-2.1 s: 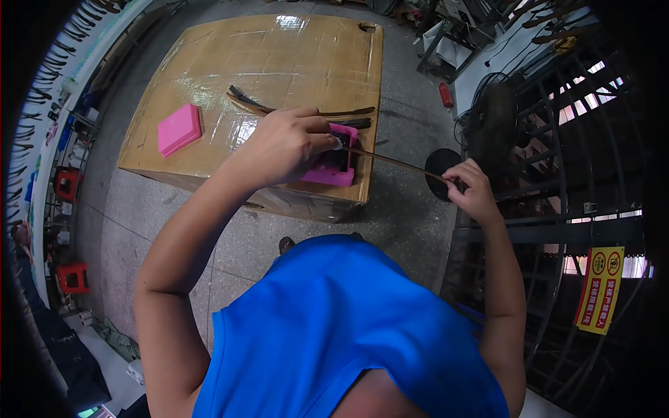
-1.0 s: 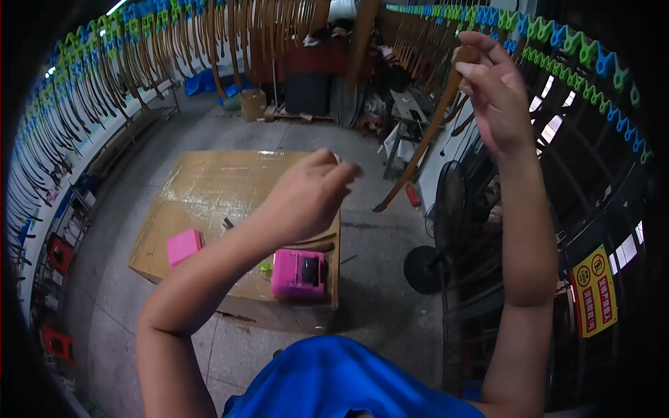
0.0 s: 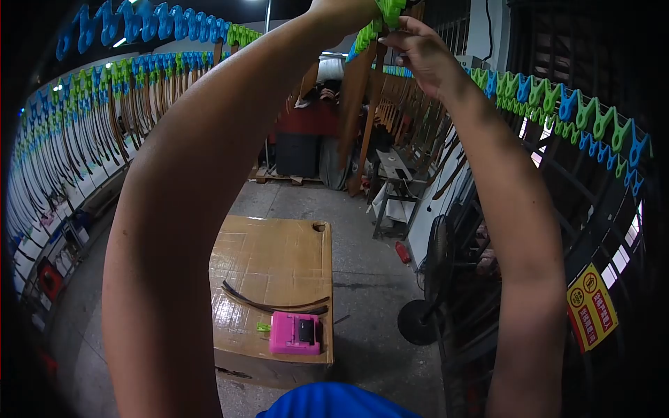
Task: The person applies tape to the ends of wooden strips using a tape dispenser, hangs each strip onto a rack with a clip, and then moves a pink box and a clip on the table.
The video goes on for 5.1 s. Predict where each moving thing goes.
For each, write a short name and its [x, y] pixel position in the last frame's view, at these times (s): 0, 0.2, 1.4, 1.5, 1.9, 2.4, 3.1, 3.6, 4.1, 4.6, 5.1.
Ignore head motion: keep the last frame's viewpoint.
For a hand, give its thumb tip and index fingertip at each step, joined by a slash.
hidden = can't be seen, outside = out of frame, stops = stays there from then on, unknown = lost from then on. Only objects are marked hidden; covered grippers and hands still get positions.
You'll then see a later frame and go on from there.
brown curved strip: hidden hidden [246, 272] [252, 267] [273, 259] [244, 289] [281, 322] [342, 328] [383, 288] [499, 226] [505, 186]
left hand: [395, 24]/[398, 11] [386, 34]/[388, 21] [284, 308]/[286, 305] [283, 311]/[287, 308] [291, 314]/[291, 314] [281, 327]/[286, 323] [286, 336]/[296, 325] [293, 333]/[303, 325] [318, 329]/[324, 318] [444, 223]/[450, 217] [514, 123]/[513, 124]
right hand: [381, 35]/[376, 24] [385, 41]/[379, 31] [319, 315]/[315, 308] [315, 322]/[311, 314] [307, 328]/[304, 319] [318, 330]/[311, 323] [351, 332]/[344, 328] [411, 326]/[407, 322] [441, 260]/[440, 243] [522, 174]/[516, 149] [512, 115]/[511, 101]

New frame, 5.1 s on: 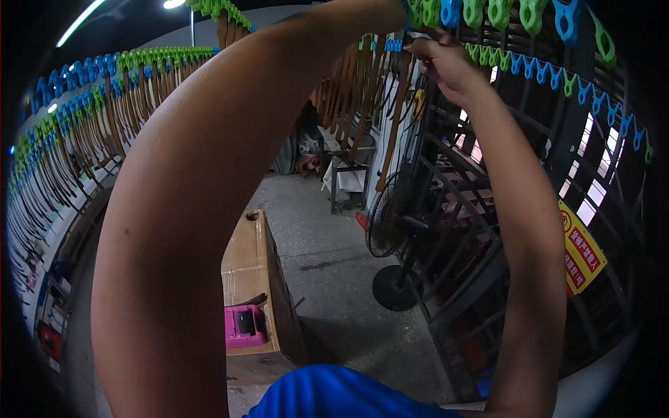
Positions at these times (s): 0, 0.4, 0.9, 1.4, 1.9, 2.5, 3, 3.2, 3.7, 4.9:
brown curved strip: [395, 120] [390, 114] [354, 124] hidden hidden hidden hidden hidden hidden hidden
brown curved strip: hidden hidden hidden hidden [221, 302] [195, 292] [185, 272] [189, 270] [185, 276] [274, 317]
left hand: [386, 42]/[389, 45] [392, 36]/[391, 40] [334, 60]/[332, 66] [183, 251]/[189, 242] [189, 306]/[192, 299] [217, 298]/[218, 293] [213, 310]/[218, 307] [216, 310]/[220, 310] [213, 313]/[217, 312] [231, 331]/[235, 318]
right hand: [405, 43]/[403, 30] [402, 40]/[403, 32] [424, 66]/[417, 57] [288, 277]/[290, 271] [261, 292]/[265, 284] [242, 287]/[242, 283] [241, 317]/[237, 310] [242, 320]/[235, 311] [243, 319]/[236, 311] [351, 307]/[345, 303]

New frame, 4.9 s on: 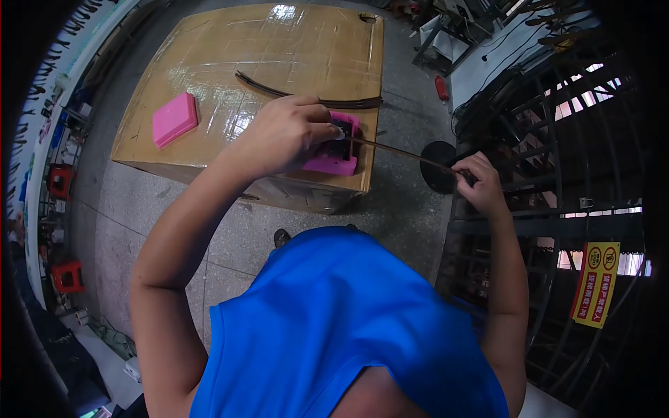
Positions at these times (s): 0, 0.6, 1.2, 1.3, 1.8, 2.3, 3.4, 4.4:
brown curved strip: [378, 145] [452, 111] hidden hidden hidden hidden hidden hidden
left hand: [315, 146]/[332, 131] [356, 137]/[368, 122] unknown
right hand: [460, 176]/[457, 168] [543, 114]/[544, 98] unknown

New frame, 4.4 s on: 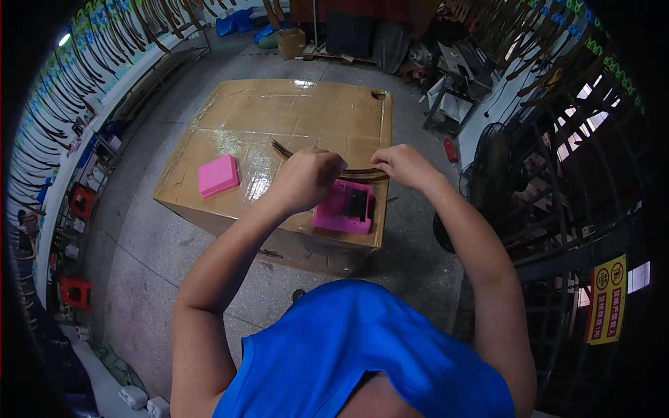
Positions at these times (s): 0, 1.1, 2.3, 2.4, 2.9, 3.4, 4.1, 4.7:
brown curved strip: [326, 168] [290, 153] [287, 159] [288, 169] [316, 189] [390, 209] [452, 163] [486, 22]
left hand: [336, 171]/[340, 166] [340, 175]/[341, 169] [328, 196]/[337, 191] [330, 203]/[341, 194] [339, 207]/[350, 198] [340, 208]/[354, 198] [374, 202]/[381, 187] outside
right hand: [379, 166]/[375, 161] [383, 177]/[377, 168] [370, 203]/[363, 194] [376, 204]/[369, 197] [388, 209]/[381, 203] [459, 231]/[455, 224] [524, 138]/[526, 113] unknown

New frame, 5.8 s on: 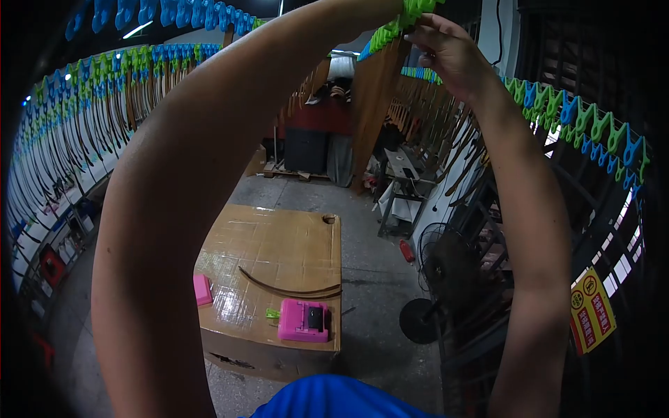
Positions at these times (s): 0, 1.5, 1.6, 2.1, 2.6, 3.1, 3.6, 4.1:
brown curved strip: [286, 292] [281, 278] [265, 271] [278, 256] [273, 261] [270, 301] [313, 317] [361, 316]
left hand: [411, 22]/[411, 13] [299, 290]/[301, 285] [296, 294]/[299, 289] [296, 302]/[299, 303] [294, 306]/[298, 304] [300, 321]/[308, 313] [300, 323]/[309, 312] [309, 322]/[318, 314]
right hand: [407, 26]/[397, 17] [326, 284]/[327, 279] [328, 292]/[327, 286] [317, 313]/[314, 305] [318, 315]/[313, 306] [337, 317]/[330, 314] [379, 322]/[373, 318] [426, 312]/[422, 307]

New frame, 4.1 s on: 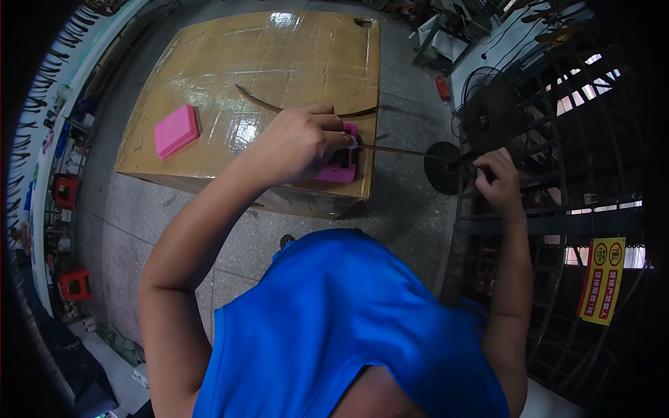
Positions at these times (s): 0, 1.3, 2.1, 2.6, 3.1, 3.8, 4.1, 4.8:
brown curved strip: [298, 114] [298, 114] [298, 114] [298, 114] [308, 99] [275, 64] [280, 61] [274, 125]

